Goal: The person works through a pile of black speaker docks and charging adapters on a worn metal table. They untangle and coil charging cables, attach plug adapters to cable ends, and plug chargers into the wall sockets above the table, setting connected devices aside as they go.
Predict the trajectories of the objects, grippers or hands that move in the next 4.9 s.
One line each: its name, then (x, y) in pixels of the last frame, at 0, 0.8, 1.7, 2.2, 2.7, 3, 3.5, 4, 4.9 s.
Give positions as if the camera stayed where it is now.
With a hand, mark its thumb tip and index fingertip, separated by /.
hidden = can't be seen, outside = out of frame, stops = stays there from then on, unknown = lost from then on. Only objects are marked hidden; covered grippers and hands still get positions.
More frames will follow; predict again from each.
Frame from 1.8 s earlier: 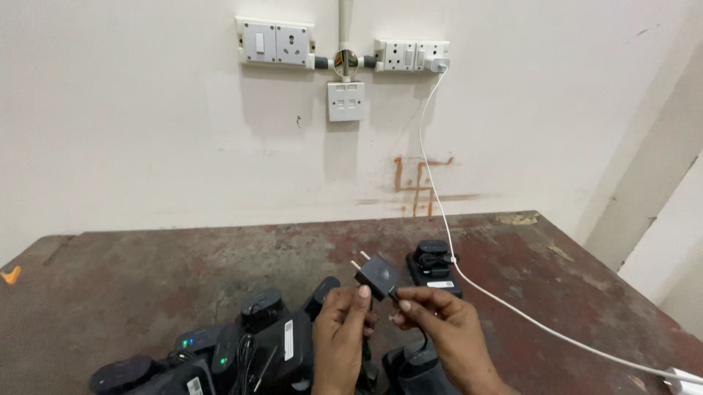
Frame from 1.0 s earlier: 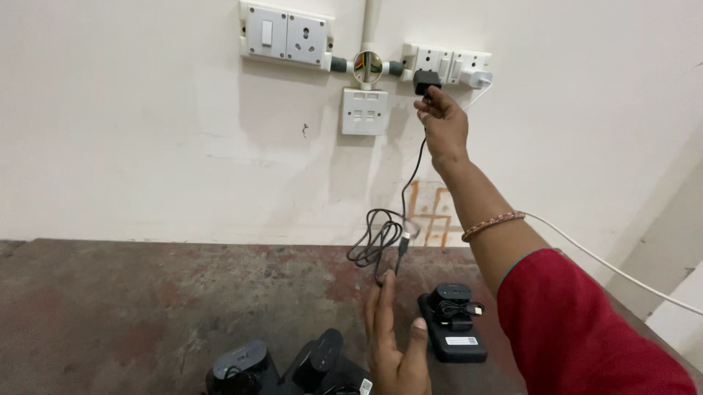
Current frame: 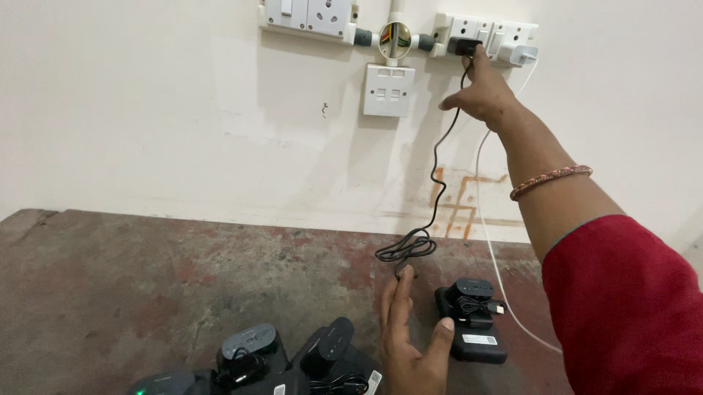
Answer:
black charging cable: (410, 244) (442, 325) (486, 358) (494, 364) (495, 378) (491, 375) (491, 371) (498, 361) (486, 316)
left hand: (444, 326)/(405, 274) outside/(428, 353) outside outside outside outside outside outside outside/(457, 354)
right hand: (442, 109)/(478, 50) outside/(456, 354) outside outside outside outside outside outside outside

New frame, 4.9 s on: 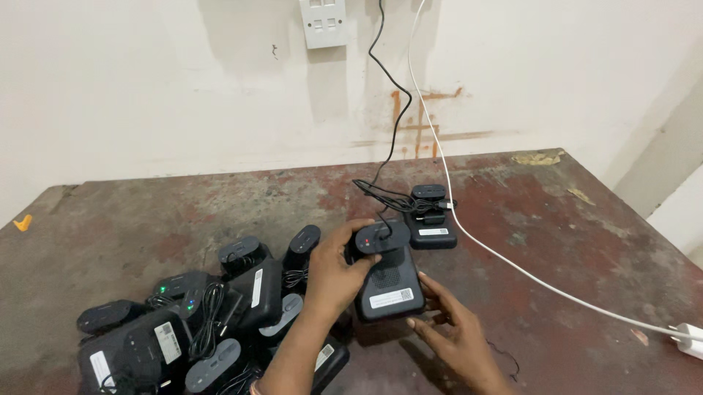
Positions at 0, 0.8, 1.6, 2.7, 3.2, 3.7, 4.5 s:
black charging cable: (382, 189) (386, 166) stops
black speaker dock: (386, 272) (387, 226) (389, 223) (382, 224) stops
left hand: (377, 259)/(369, 223) (381, 217)/(376, 192) (383, 217)/(379, 193) (317, 256)/(314, 230) (245, 364)/(243, 341) outside outside
right hand: (410, 322)/(420, 272) (393, 279)/(403, 241) (393, 283)/(401, 248) (380, 291)/(382, 273) (376, 322)/(379, 295) outside outside

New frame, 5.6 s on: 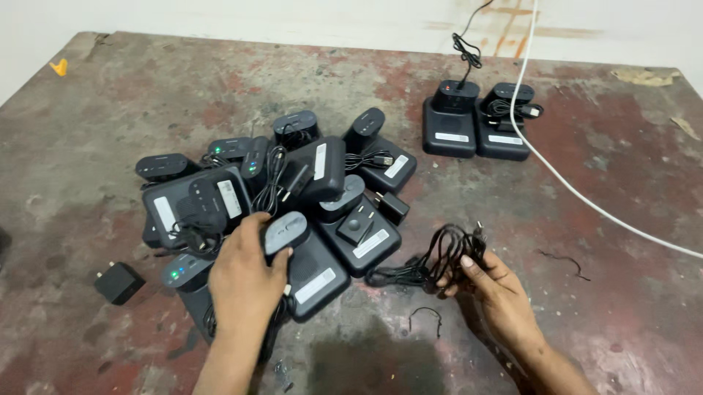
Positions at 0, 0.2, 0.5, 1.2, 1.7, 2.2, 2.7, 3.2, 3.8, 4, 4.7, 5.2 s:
black speaker dock with grey top: (305, 267) (313, 275) (336, 268) (457, 251) (461, 244) stops
loosely bundled black USB cable: (453, 255) (442, 253) (415, 279) (531, 259) (485, 252) (480, 255) (511, 257) (516, 252) (541, 251) (533, 253) (528, 254) (541, 253)
black plug adapter: (118, 283) (118, 283) (118, 283) (118, 283) (106, 272) (94, 261) (477, 257) (478, 251) (466, 244) (466, 245) (476, 251) (442, 240)
coiled black USB cable: (398, 275) (397, 282) (399, 295) (389, 288) (383, 284) (383, 284) (383, 284) (383, 284) (383, 284) (383, 284) (383, 284) hidden
left hand: (289, 251)/(267, 218) (297, 262)/(282, 229) (316, 254)/(299, 213) (462, 232)/(463, 199) (195, 238)/(192, 241) (130, 258)/(89, 265) (484, 273)/(482, 235) (488, 269)/(466, 232) (481, 255)/(460, 227) (457, 239)/(461, 223) (481, 258)/(471, 224) (445, 237)/(425, 211)
right hand: (466, 262)/(449, 258) (457, 261)/(442, 259) (435, 278)/(420, 279) (540, 265)/(526, 265) (498, 257)/(487, 251) (495, 260)/(489, 246) (531, 258)/(518, 246) (536, 259)/(520, 253) (533, 271)/(519, 258) (509, 274)/(496, 268) (487, 277)/(477, 285) (498, 296)/(502, 265)

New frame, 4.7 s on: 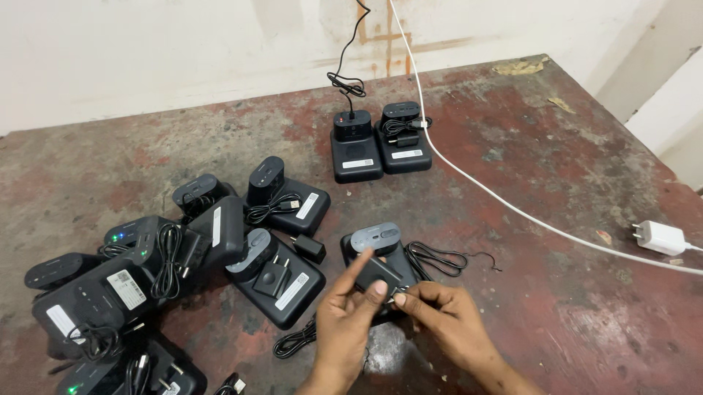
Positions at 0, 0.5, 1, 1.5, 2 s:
loosely bundled black USB cable: (433, 264) (434, 265) (410, 259) hidden hidden
black plug adapter: (379, 279) (342, 279) (341, 278) hidden hidden
left hand: (382, 286)/(372, 252) (343, 276)/(324, 252) (334, 269)/(334, 241) (320, 166)/(319, 141) outside
right hand: (403, 298)/(398, 308) (407, 320)/(407, 286) (402, 286)/(395, 265) (332, 190)/(322, 164) outside

